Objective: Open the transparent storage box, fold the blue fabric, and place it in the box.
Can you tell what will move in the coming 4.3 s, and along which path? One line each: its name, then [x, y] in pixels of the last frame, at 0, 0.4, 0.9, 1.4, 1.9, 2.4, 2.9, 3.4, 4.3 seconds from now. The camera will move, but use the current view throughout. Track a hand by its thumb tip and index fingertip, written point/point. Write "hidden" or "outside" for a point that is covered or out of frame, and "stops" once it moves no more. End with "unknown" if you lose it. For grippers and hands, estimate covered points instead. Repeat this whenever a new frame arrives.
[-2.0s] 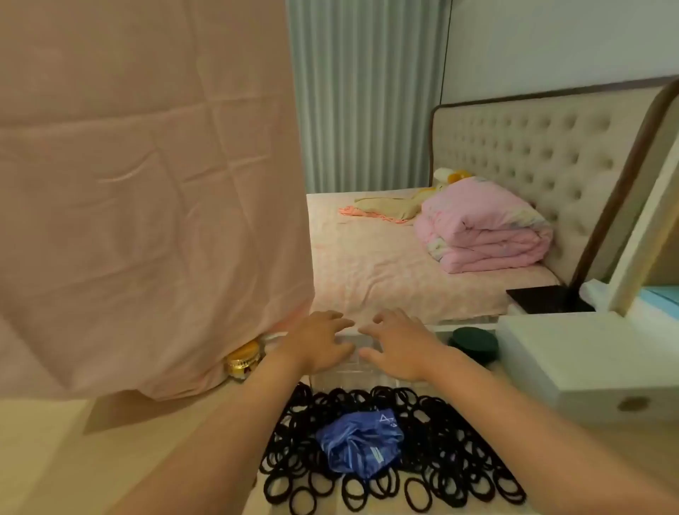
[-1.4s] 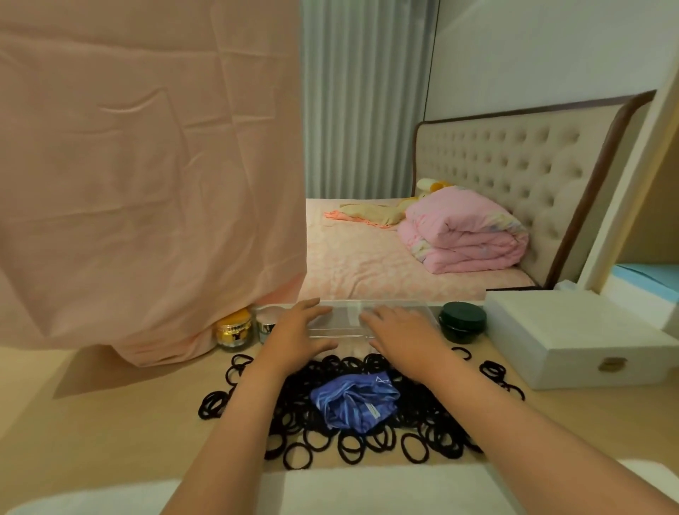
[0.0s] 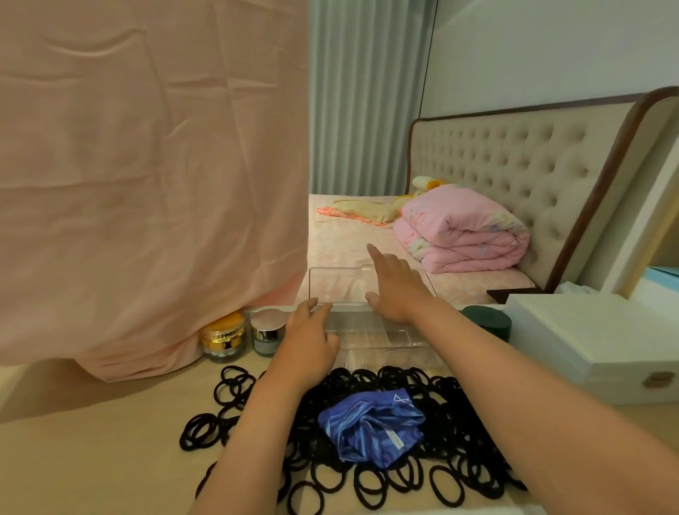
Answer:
transparent storage box with hinged lid: [361, 316] [364, 323] [367, 367] stops
blue fabric: [371, 427] [371, 427] [371, 427] [368, 442] [400, 371] [372, 355] [386, 339] [348, 330] [375, 361]
left hand: [330, 330]/[329, 298] [329, 335]/[328, 304] [338, 341]/[339, 316] [386, 438]/[369, 415] [390, 312]/[397, 325] [383, 315]/[384, 261] [374, 258]/[392, 269] [374, 253]/[374, 256] [373, 323]/[383, 337]
right hand: [366, 292]/[370, 247] [373, 324]/[373, 296] [383, 324]/[376, 303] [393, 421]/[386, 420] [412, 307]/[406, 300] [388, 314]/[379, 295] [398, 291]/[386, 271] [360, 349]/[351, 337] [392, 352]/[380, 321]

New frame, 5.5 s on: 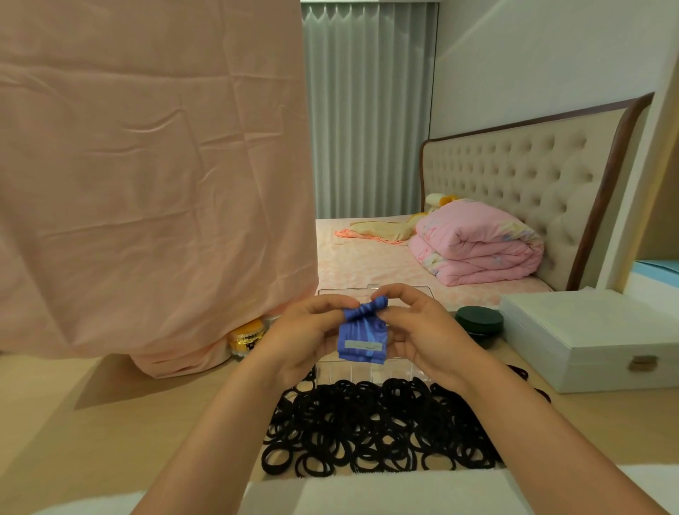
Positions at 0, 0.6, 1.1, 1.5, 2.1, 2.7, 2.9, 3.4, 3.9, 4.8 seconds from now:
blue fabric: [363, 332] [365, 329] [365, 322] [360, 324] [350, 317] [308, 309] [326, 325] [323, 349] [319, 349] [319, 366]
left hand: [352, 313]/[360, 311] [357, 322]/[360, 312] [351, 317]/[365, 308] [356, 327]/[357, 316] [342, 306]/[350, 313] [311, 310]/[310, 311] [307, 335]/[312, 321] [312, 348]/[320, 326] [314, 347]/[317, 322] [318, 344]/[318, 321]
right hand: [378, 313]/[369, 302] [375, 321]/[365, 303] [375, 318]/[359, 308] [369, 324]/[357, 303] [364, 321]/[348, 300] [313, 303]/[310, 301] [324, 320]/[334, 313] [320, 335]/[331, 334] [326, 335]/[320, 339] [320, 346]/[316, 350]

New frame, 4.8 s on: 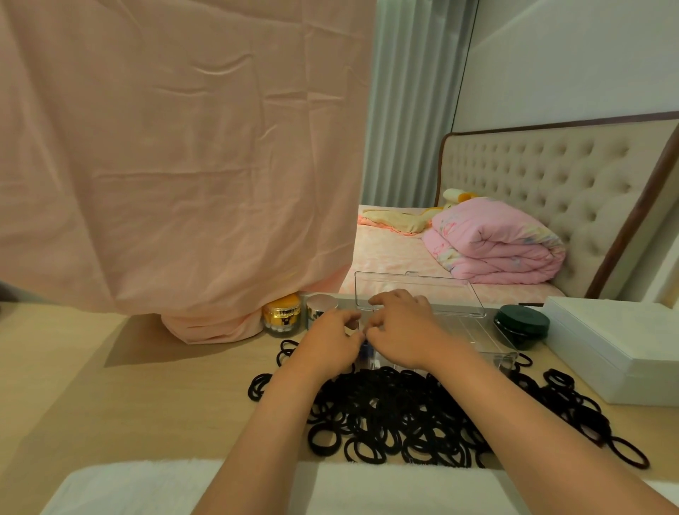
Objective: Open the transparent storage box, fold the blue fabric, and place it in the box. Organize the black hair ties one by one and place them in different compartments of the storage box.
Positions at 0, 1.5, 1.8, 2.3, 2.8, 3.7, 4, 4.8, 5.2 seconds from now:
bunch of black hair ties: hidden [406, 364] [376, 352] [412, 364] [374, 363] [406, 348] [418, 350] [417, 343] [412, 350]
left hand: [363, 326]/[361, 303] [399, 367]/[394, 377] [380, 346]/[382, 348] [414, 353]/[409, 362] [375, 363]/[380, 361] [393, 349]/[393, 352] [413, 343]/[411, 352] [411, 351]/[412, 356] [410, 356]/[408, 349]
right hand: [367, 328]/[359, 332] [418, 379]/[420, 383] [424, 360]/[420, 366] [406, 358]/[408, 351] [441, 374]/[419, 366] [417, 348]/[412, 359] [415, 351]/[409, 357] [414, 332]/[411, 335] [412, 348]/[406, 331]

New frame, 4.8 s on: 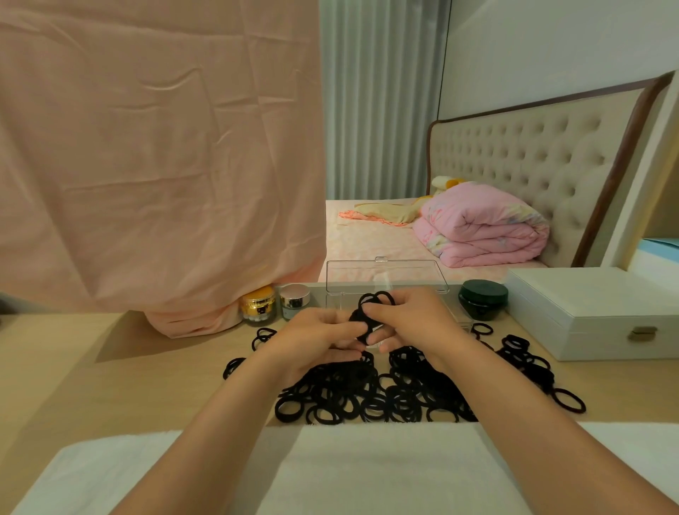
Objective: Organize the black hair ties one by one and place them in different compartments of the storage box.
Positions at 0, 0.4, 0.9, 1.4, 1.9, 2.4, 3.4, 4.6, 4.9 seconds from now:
bunch of black hair ties: [368, 317] [363, 323] [358, 324] [366, 324] [363, 296] [351, 303] [345, 322] stops
left hand: [363, 324]/[366, 330] [362, 329]/[363, 324] [352, 324]/[360, 325] [361, 304]/[372, 320] [354, 293]/[362, 291] [336, 302]/[338, 288] [338, 306]/[343, 295] [336, 355]/[352, 342] [330, 367]/[348, 352]
right hand: [364, 308]/[363, 311] [359, 320]/[356, 307] [367, 315]/[367, 320] [363, 319]/[369, 287] [360, 296]/[356, 289] [342, 301]/[358, 302] [345, 311]/[347, 321] [351, 363]/[342, 350] [356, 378]/[344, 364]

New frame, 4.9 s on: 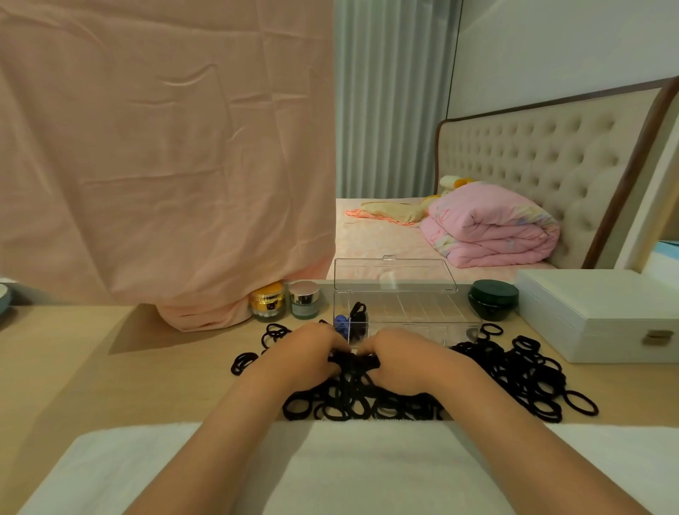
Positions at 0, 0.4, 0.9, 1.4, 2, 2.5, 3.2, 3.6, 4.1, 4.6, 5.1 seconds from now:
bunch of black hair ties: [353, 361] [357, 336] [362, 324] [348, 331] [361, 331] [366, 305] [352, 304] stops
left hand: [339, 363]/[358, 349] [347, 331]/[340, 341] [352, 308]/[361, 334] [346, 336]/[348, 334] [362, 337]/[367, 330] [363, 303]/[361, 295] [343, 304]/[344, 284] [349, 304]/[355, 288] [352, 311]/[358, 293] [330, 303]/[335, 281] [324, 367]/[319, 332]
right hand: [365, 375]/[353, 361] [368, 339]/[371, 344] [356, 317]/[358, 320] [374, 290]/[366, 295] [355, 322]/[357, 312] [366, 299]/[367, 297] [353, 296]/[363, 298] [374, 283]/[359, 287] [360, 310]/[370, 325] [373, 295]/[359, 294] [332, 381]/[318, 353]

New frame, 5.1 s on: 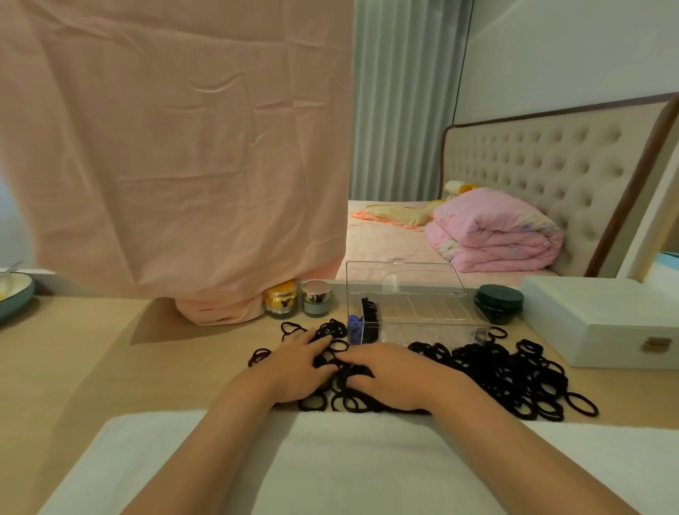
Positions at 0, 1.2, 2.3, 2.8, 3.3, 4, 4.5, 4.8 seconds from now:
bunch of black hair ties: [337, 372] [332, 337] [352, 335] [361, 341] [364, 337] [378, 338] [388, 336] [389, 344]
left hand: [336, 363]/[331, 330] [331, 338]/[332, 336] [351, 334]/[348, 335] [347, 333]/[363, 344] [355, 323]/[361, 329] [381, 344]/[380, 339] [388, 331]/[393, 330] [386, 338]/[390, 338]
right hand: [345, 376]/[331, 350] [387, 340]/[385, 345] [370, 330]/[360, 316] [360, 337]/[356, 338] [358, 335]/[354, 324] [374, 350]/[369, 338] [427, 360]/[406, 344] [419, 373]/[405, 359]

